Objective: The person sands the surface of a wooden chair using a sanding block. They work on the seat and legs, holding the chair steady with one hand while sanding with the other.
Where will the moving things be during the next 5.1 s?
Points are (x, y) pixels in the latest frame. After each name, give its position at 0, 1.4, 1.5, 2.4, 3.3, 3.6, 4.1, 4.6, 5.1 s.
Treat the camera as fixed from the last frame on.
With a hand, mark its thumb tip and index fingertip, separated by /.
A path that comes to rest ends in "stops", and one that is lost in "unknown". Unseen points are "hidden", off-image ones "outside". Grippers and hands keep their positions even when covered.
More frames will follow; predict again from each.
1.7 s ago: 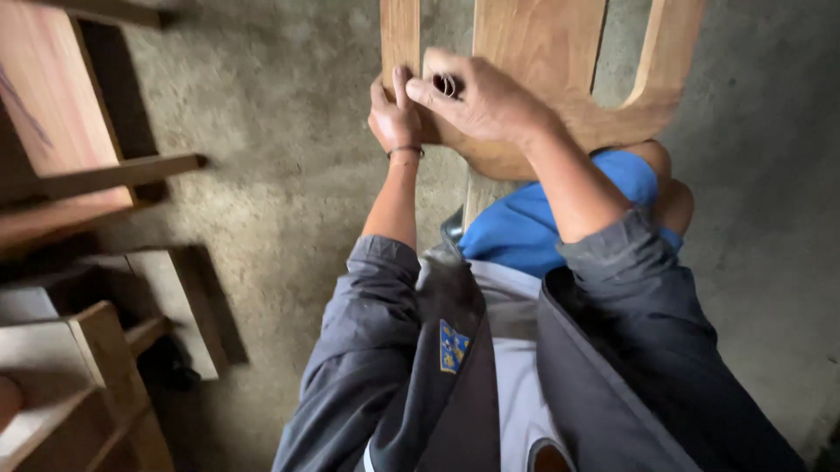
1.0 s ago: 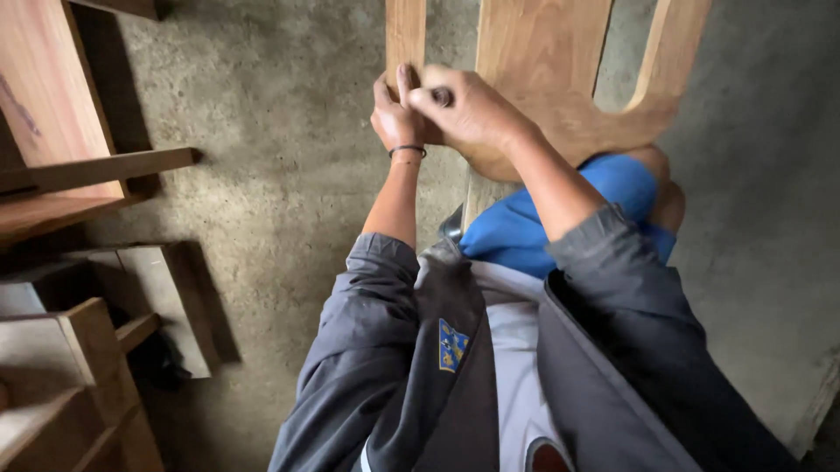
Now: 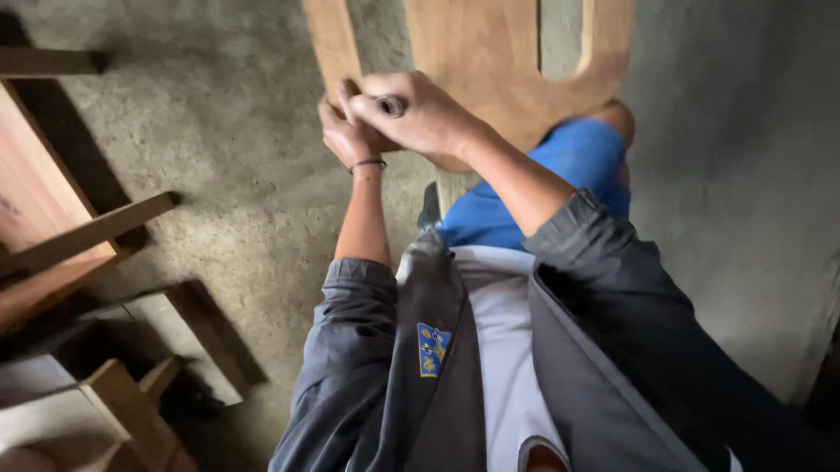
wooden chair backrest frame: (479, 59) (472, 30) (490, 34) (457, 16) (459, 40) (450, 25) (458, 33) (452, 28) (462, 27)
rolled sandpaper tube: (391, 105) (378, 98) (372, 76) (425, 85) (390, 107) (399, 112) (400, 106) (386, 79) (384, 112)
left hand: (342, 88)/(338, 97) (326, 85)/(325, 87) stops
right hand: (347, 97)/(389, 113) (328, 89)/(373, 106) (322, 73)/(370, 105) (365, 93)/(374, 112) (350, 90)/(378, 121) (349, 107)/(377, 131) (366, 88)/(375, 112) (352, 72)/(378, 101) (327, 98)/(364, 131)

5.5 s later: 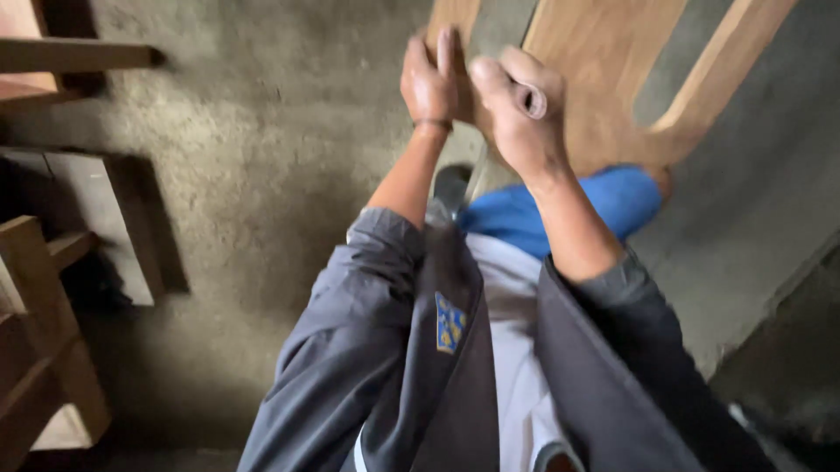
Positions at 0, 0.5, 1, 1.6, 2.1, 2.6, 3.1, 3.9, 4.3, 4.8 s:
wooden chair backrest frame: (597, 55) (590, 58) (598, 46) (593, 41) (597, 43) (601, 34) (603, 26) (607, 33) stops
rolled sandpaper tube: (526, 98) (477, 83) (488, 41) (483, 51) (492, 50) (524, 48) (484, 50) (506, 60) (497, 58) (526, 81)
left hand: (444, 41)/(431, 38) (429, 44)/(432, 39) stops
right hand: (481, 64)/(495, 105) (450, 49)/(452, 65) (452, 17)/(469, 59) (455, 25)/(467, 61) (456, 27)/(473, 63) (474, 26)/(481, 61) (443, 32)/(463, 67) (465, 39)/(483, 77) (459, 43)/(481, 81) (473, 67)/(489, 102)

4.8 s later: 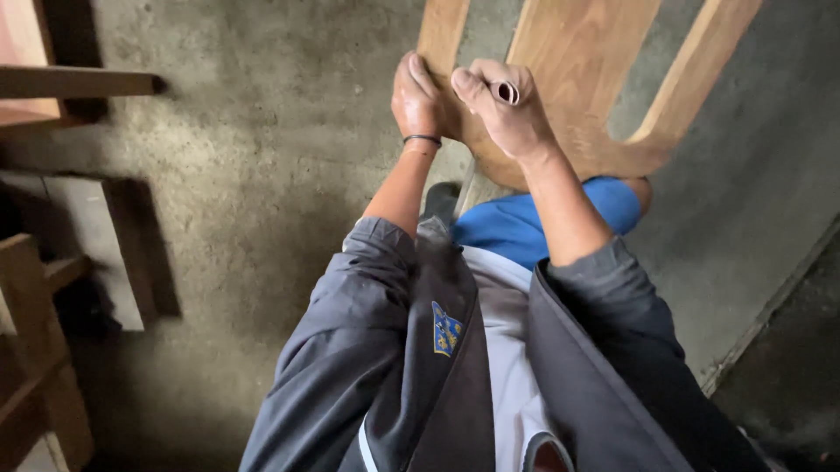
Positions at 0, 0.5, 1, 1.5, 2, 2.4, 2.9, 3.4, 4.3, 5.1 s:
wooden chair backrest frame: (579, 59) (575, 63) (571, 72) (575, 68) (573, 74) (559, 101) (599, 26) outside outside outside
rolled sandpaper tube: (504, 92) (491, 79) (484, 86) (493, 100) (504, 104) (664, 89) (671, 150) (648, 151) (525, 138) (501, 132)
left hand: (415, 70)/(422, 70) (414, 68)/(416, 61) (412, 72)/(415, 65) (413, 68)/(420, 65) (415, 71)/(419, 64) (431, 76)/(432, 46) (528, 124)/(496, 118) (550, 122)/(506, 124) (430, 74)/(414, 81) (433, 75)/(418, 87)
right hand: (456, 79)/(471, 112) (451, 70)/(478, 100) (449, 82)/(487, 102) (449, 106)/(492, 121) (468, 99)/(500, 116) (601, 49)/(622, 117) (641, 101)/(629, 156) (679, 107)/(648, 160) (501, 129)/(510, 149) (479, 125)/(486, 141)

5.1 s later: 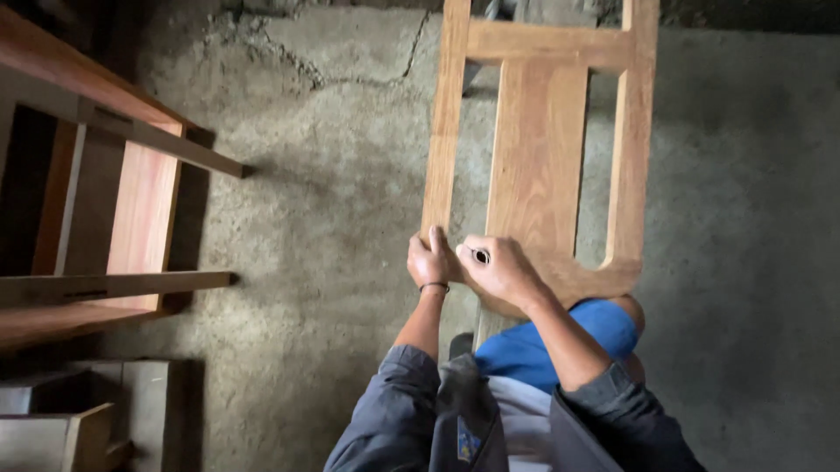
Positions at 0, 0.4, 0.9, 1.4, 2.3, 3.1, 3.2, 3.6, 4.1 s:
wooden chair backrest frame: (541, 142) (537, 146) (540, 154) (554, 165) (551, 219) (555, 220) (553, 217) (552, 220) (558, 224)
rolled sandpaper tube: (480, 256) (477, 260) (486, 254) (508, 257) (499, 255) (486, 239) (479, 240) (490, 237) (499, 237)
left hand: (434, 233)/(425, 243) (432, 233)/(424, 240) (433, 231)/(424, 237) (462, 244)/(440, 246) (522, 294)/(485, 292) (519, 297)/(503, 302) (519, 299)/(504, 299) (523, 294)/(504, 285) (523, 296)/(509, 290)
right hand: (464, 253)/(472, 263) (459, 254)/(472, 267) (465, 250)/(472, 260) (485, 247)/(495, 260) (471, 245)/(482, 259) (462, 229)/(476, 253) (457, 233)/(478, 255) (463, 231)/(477, 252) (469, 229)/(474, 250)

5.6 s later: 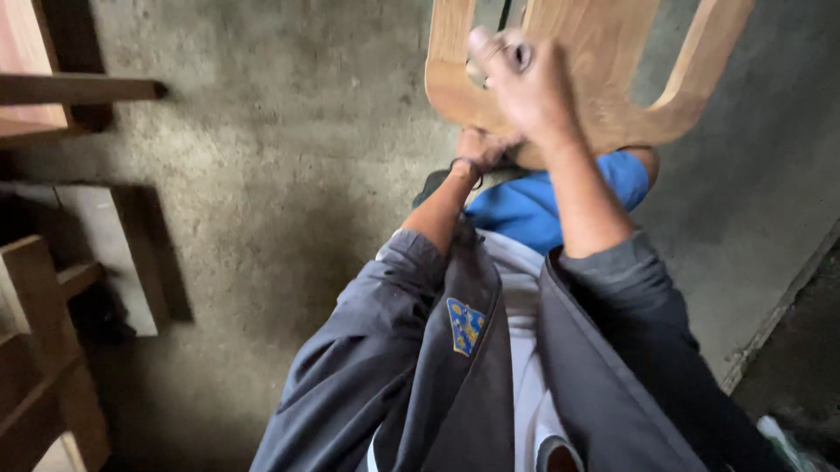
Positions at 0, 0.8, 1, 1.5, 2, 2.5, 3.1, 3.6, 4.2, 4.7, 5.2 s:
rolled sandpaper tube: (516, 56) (520, 76) (536, 75) (550, 65) (529, 70) (523, 70) (504, 46) (520, 45) (504, 60) (517, 59) (546, 64)
left hand: (526, 132)/(495, 134) (518, 144)/(511, 132) (519, 132)/(500, 120) (535, 129)/(506, 120) (537, 134)/(504, 125) (532, 135)/(507, 129) (529, 134)/(500, 129) (535, 132)/(498, 133) (528, 135)/(500, 145) (531, 135)/(501, 124) (515, 138)/(511, 112)
right hand: (472, 34)/(479, 74) (489, 52)/(487, 76) (498, 54)/(491, 66) (505, 59)/(496, 71) (496, 61)/(494, 82) (488, 50)/(488, 74) (474, 28)/(497, 65) (482, 23)/(505, 64) (473, 43)/(481, 72) (483, 45)/(489, 71) (499, 61)/(495, 81)

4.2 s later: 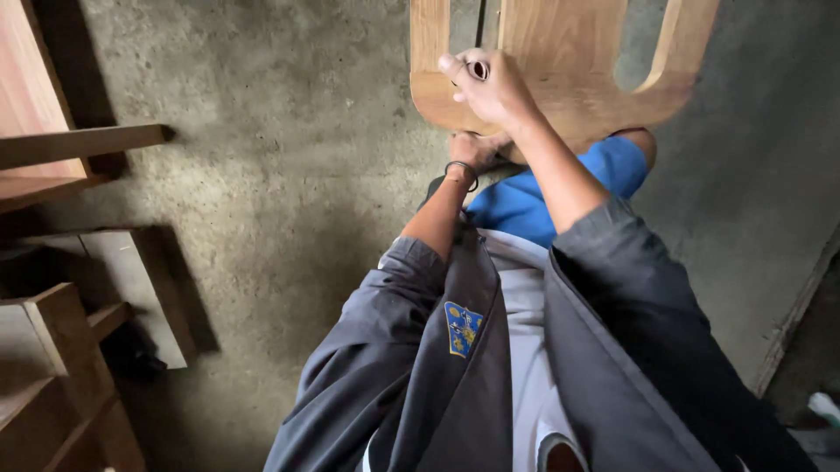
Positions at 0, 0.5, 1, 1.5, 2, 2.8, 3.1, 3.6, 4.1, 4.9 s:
wooden chair backrest frame: (559, 46) (561, 48) (561, 36) (561, 45) (557, 42) (552, 25) (549, 58) (547, 78) (531, 71) (533, 23)
rolled sandpaper tube: (478, 69) (490, 67) (516, 68) (502, 74) (503, 73) (501, 67) (510, 56) (512, 54) (497, 57) (466, 64)
left hand: (517, 137)/(491, 150) (519, 136)/(490, 129) (505, 141)/(499, 116) (523, 134)/(489, 127) (464, 114)/(458, 112) (504, 118)/(479, 111) (505, 121)/(487, 113) (501, 123)/(483, 113) (476, 116)/(450, 108) (482, 105)/(448, 115)
right hand: (445, 58)/(457, 83) (455, 58)/(465, 82) (470, 72)/(470, 91) (471, 75)/(469, 91) (468, 71)/(471, 90) (478, 79)/(473, 94) (494, 64)/(482, 81) (499, 45)/(499, 62) (476, 58)/(484, 77) (459, 72)/(454, 88)

